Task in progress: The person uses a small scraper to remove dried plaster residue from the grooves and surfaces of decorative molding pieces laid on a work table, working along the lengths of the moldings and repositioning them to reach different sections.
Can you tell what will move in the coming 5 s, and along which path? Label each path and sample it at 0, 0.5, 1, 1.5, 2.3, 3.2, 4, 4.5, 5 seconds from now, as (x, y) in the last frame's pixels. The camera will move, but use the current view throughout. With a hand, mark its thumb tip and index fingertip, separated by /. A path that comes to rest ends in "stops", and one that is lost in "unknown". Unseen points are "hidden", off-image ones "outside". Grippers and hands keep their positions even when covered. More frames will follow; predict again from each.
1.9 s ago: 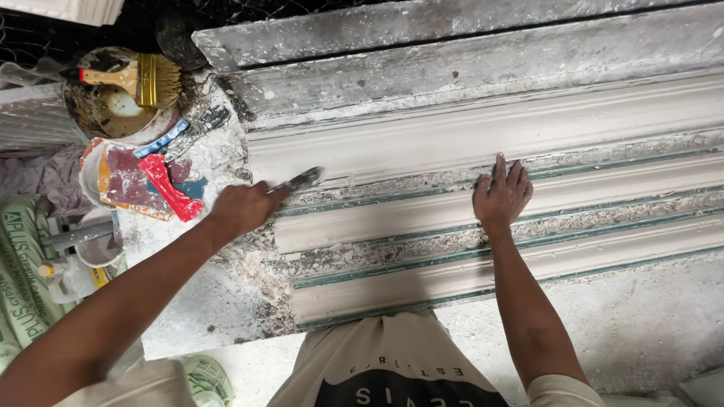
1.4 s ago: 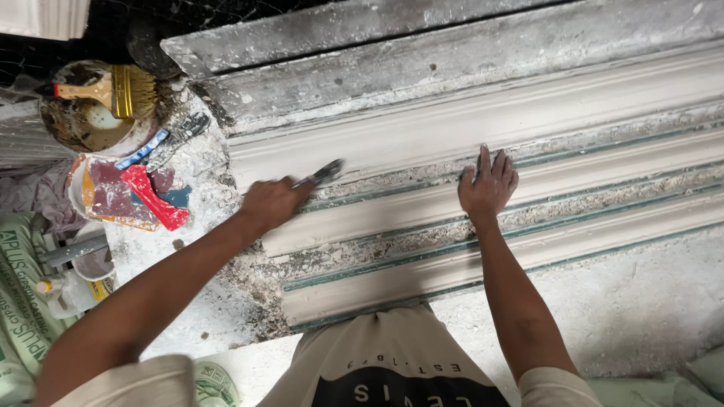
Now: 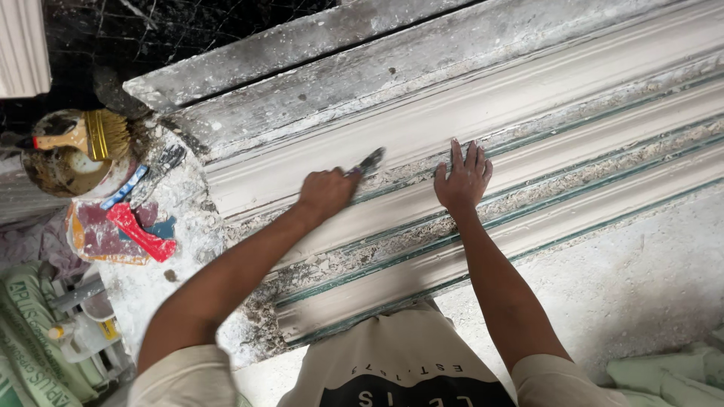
small scraper with purple and yellow handle: (362, 167) (367, 167) (374, 201) (389, 189) (390, 185) (369, 166) (386, 158) (410, 151) (426, 144)
left hand: (343, 188)/(346, 182) (350, 185)/(360, 175) (368, 216)/(366, 192) (377, 203)/(376, 186) (380, 200)/(379, 185) (353, 185)/(358, 171) (369, 176)/(376, 162) (397, 170)/(403, 155) (411, 161)/(416, 149)
right hand: (442, 162)/(455, 137) (438, 175)/(456, 151) (440, 210)/(456, 189) (436, 211)/(453, 188) (440, 212)/(454, 188) (455, 166)/(469, 143) (456, 165)/(470, 140) (456, 166)/(470, 140) (450, 163)/(466, 138)

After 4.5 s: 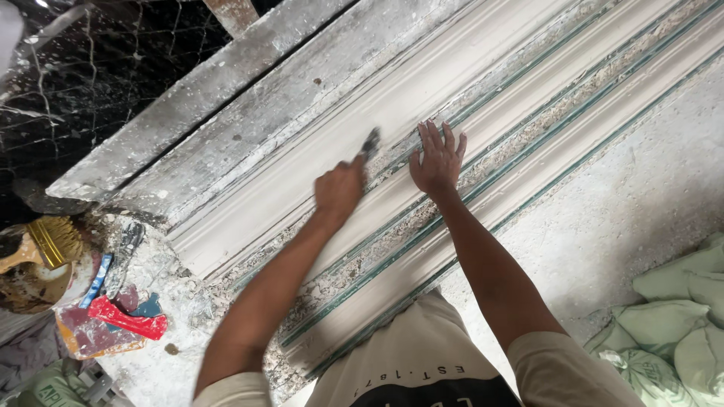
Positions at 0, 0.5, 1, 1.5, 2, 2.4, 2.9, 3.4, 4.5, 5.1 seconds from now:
small scraper with purple and yellow handle: (365, 151) (379, 140) (381, 138) (396, 130) (410, 120) (456, 81) (489, 57) (492, 52) (530, 23) outside
left hand: (358, 175)/(360, 158) (370, 162)/(371, 147) (373, 155)/(373, 141) (393, 149)/(389, 135) (400, 144)/(400, 125) (447, 102)/(448, 89) (479, 79)/(483, 65) (487, 74)/(484, 58) (529, 42)/(521, 34) outside
right hand: (417, 151)/(422, 121) (409, 151)/(417, 121) (507, 66)/(520, 35) (517, 61)/(523, 33) (517, 62)/(523, 34) (518, 58)/(524, 29) (521, 56)/(525, 30) (516, 54)/(531, 21) outside outside

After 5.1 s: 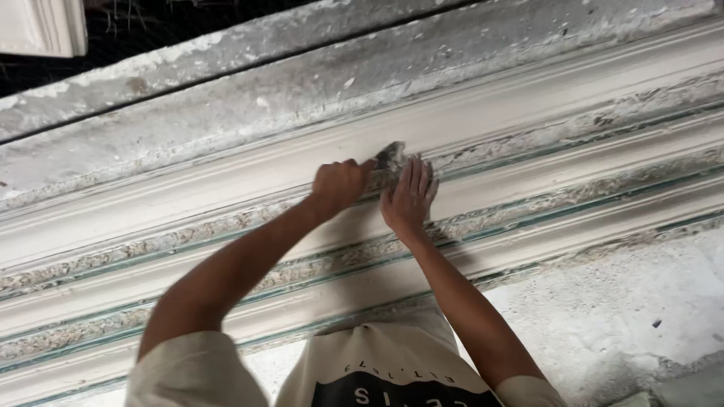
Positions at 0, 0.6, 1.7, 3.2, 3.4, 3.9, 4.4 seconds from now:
small scraper with purple and yellow handle: (378, 161) (440, 145) (503, 125) (548, 112) (557, 110) (558, 116) (581, 115)
left hand: (359, 176)/(366, 162) (423, 160)/(431, 146) (496, 139)/(500, 123) (549, 124)/(544, 115) (551, 120)/(546, 112) (551, 131)/(548, 123) (570, 130)/(564, 122)
right hand: (390, 177)/(414, 151) (517, 144)/(530, 120) (592, 130)/(612, 102) (622, 112)/(644, 83) (619, 117)/(642, 87) outside outside

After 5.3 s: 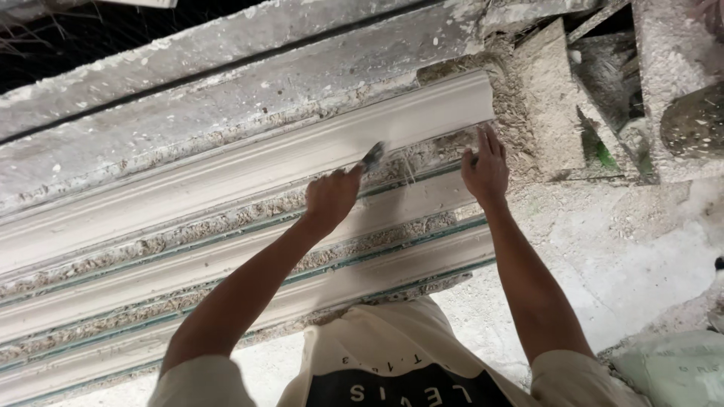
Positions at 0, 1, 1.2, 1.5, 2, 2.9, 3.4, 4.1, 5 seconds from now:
small scraper with purple and yellow handle: (365, 163) (434, 141) (450, 140) (478, 129) (455, 131) (218, 308) outside outside outside
left hand: (359, 177)/(362, 167) (420, 163)/(422, 149) (441, 162)/(441, 145) (466, 151)/(462, 141) (445, 151)/(446, 130) (237, 318)/(216, 316) outside outside outside
right hand: (466, 147)/(479, 122) (476, 148)/(475, 143) (478, 145)/(477, 141) (486, 145)/(485, 133) (488, 145)/(494, 127) (303, 207)/(301, 199) (148, 358)/(152, 351) (20, 388)/(29, 384) outside

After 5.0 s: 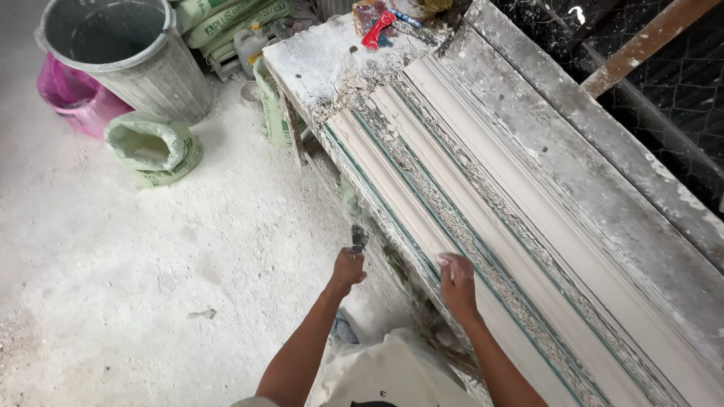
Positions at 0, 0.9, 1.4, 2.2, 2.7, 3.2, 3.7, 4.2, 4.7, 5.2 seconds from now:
small scraper with purple and yellow handle: (358, 244) (369, 257) (373, 251) (368, 222) (425, 136) (406, 109) (398, 104) (409, 130) (408, 118) (427, 145)
left hand: (367, 248)/(361, 245) (379, 253)/(365, 258) (375, 265)/(373, 258) (379, 236)/(369, 223) (432, 151)/(417, 133) (416, 127)/(401, 116) (411, 111)/(401, 103) (401, 136)/(402, 128) (388, 115)/(399, 119) (411, 143)/(417, 150)
right hand: (442, 260)/(441, 252) (443, 253)/(446, 238) (412, 225)/(414, 210) (435, 221)/(434, 215) (502, 214)/(515, 203) (498, 221)/(513, 209) (498, 219)/(511, 207) (500, 217)/(510, 207) (463, 249)/(484, 248) (452, 243)/(473, 245)

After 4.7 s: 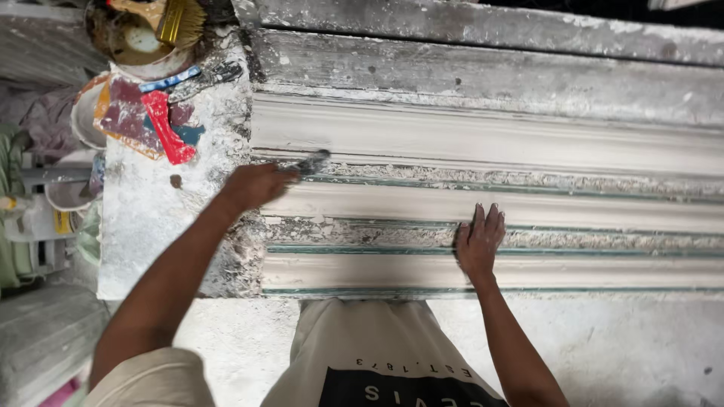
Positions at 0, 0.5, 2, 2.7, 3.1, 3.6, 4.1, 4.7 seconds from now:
small scraper with purple and yellow handle: (303, 167) (343, 167) (432, 174) (431, 171) (434, 173) (450, 172) (509, 177) (539, 179)
left hand: (284, 188)/(296, 177) (331, 184)/(338, 177) (420, 186)/(422, 184) (416, 190)/(423, 179) (422, 192)/(426, 182) (438, 190)/(443, 182) (500, 193)/(502, 189) (535, 196)/(530, 191)
right hand: (464, 223)/(478, 204) (455, 231)/(470, 215) (474, 233)/(489, 226) (472, 235)/(486, 225) (471, 235)/(486, 226) (470, 236)/(487, 227) (495, 236)/(510, 222) (589, 227)/(615, 210)

